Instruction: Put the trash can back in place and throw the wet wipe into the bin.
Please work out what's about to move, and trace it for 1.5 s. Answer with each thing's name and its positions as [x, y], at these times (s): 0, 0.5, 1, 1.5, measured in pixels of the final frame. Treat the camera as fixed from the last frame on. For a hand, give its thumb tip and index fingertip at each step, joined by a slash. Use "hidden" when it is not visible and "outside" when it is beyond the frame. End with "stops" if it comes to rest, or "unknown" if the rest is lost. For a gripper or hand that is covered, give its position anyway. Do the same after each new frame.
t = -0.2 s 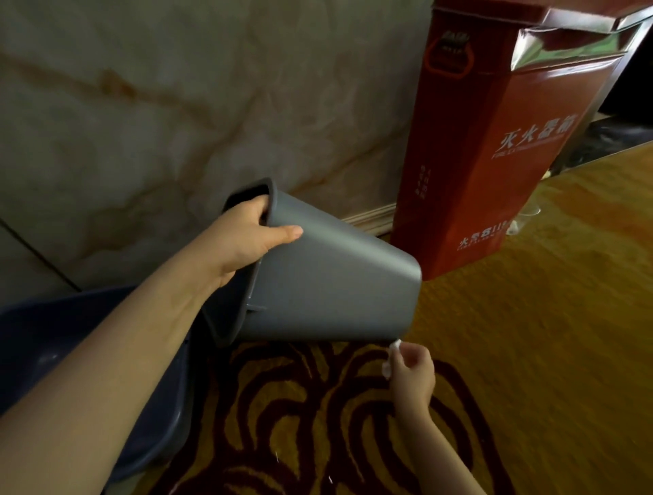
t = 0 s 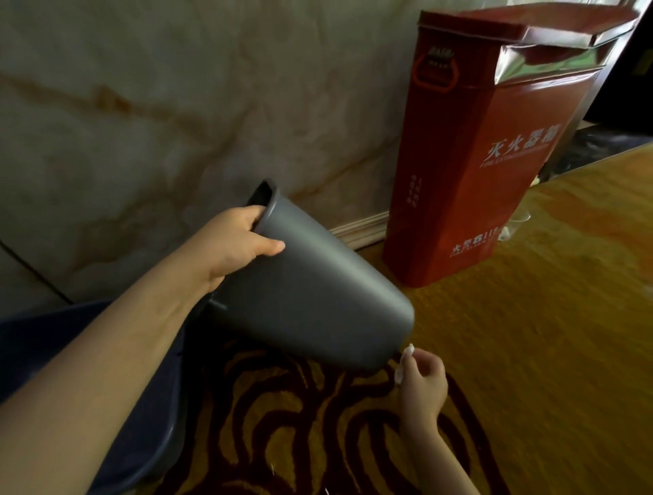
gray plastic trash can: [306, 286] [302, 276] [261, 262] [267, 236]
white wet wipe: [403, 363] [393, 271] [310, 196] [239, 231]
left hand: [282, 246]/[291, 226] [251, 283]/[255, 284] [171, 280]/[189, 280] [163, 278]/[211, 264]
right hand: [411, 347]/[411, 348] [395, 258]/[395, 257] [315, 201]/[312, 194] [239, 224]/[242, 229]

